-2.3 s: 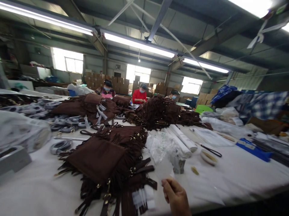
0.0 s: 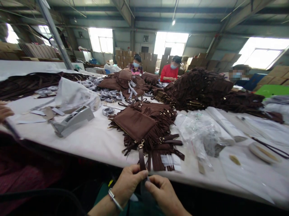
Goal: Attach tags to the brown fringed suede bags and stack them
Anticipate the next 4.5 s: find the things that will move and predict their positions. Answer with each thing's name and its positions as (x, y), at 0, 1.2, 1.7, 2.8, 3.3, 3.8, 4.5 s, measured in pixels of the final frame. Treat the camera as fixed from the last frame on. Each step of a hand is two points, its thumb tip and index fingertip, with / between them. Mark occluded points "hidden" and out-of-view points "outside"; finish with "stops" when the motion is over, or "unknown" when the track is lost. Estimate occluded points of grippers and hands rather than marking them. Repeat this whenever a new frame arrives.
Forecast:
brown wrist strap with gold clasp: (142, 166) (142, 162) (144, 166) (147, 165) (147, 163) (131, 172) (130, 169)
long clear plastic sleeve: (145, 188) (144, 181) (146, 177) (148, 172) (149, 169) (129, 176) (130, 171)
left hand: (150, 173)/(149, 175) (141, 158)/(139, 162) (140, 151)/(139, 157) (138, 154)/(142, 149) (142, 150)/(144, 151) (137, 159)/(137, 161) (135, 166)/(137, 166)
right hand: (146, 183)/(144, 186) (146, 166)/(149, 175) (144, 157)/(148, 163) (143, 148)/(147, 151) (143, 141)/(144, 144) (146, 147)/(145, 144) (133, 163)/(134, 164)

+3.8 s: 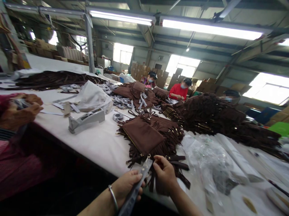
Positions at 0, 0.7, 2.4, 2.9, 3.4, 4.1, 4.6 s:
brown wrist strap with gold clasp: (136, 187) (135, 184) hidden hidden (144, 174) (139, 177) (138, 175)
long clear plastic sleeve: (134, 191) (135, 186) hidden hidden (145, 172) (139, 178) (138, 176)
left hand: (145, 174)/(143, 177) (142, 181)/(142, 182) unknown
right hand: (154, 164)/(153, 160) (138, 178)/(140, 179) (231, 164)/(230, 169) unknown

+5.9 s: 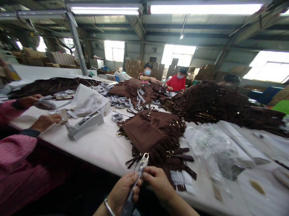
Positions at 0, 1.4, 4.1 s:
brown wrist strap with gold clasp: (136, 182) (145, 179) hidden
long clear plastic sleeve: (134, 189) (145, 181) hidden
left hand: (140, 173)/(141, 177) (149, 183)/(145, 197) unknown
right hand: (142, 174)/(139, 176) (145, 186)/(143, 182) (200, 160)/(199, 167)

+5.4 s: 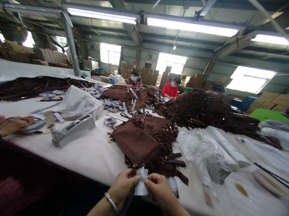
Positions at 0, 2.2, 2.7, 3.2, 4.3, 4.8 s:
right hand: (143, 179)/(145, 185) (207, 169)/(204, 170) (219, 175)/(214, 161) (152, 175)/(152, 189) unknown

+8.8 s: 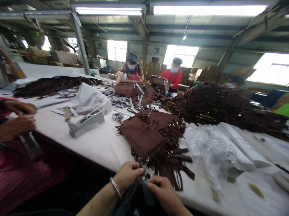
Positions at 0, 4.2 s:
brown wrist strap with gold clasp: (131, 193) (132, 176)
long clear plastic sleeve: (127, 200) (127, 182)
small clear plastic wrap piece: (146, 172) (139, 167)
left hand: (144, 170)/(141, 174) (136, 164)/(139, 164)
right hand: (148, 185)/(146, 189) (141, 158)/(143, 168)

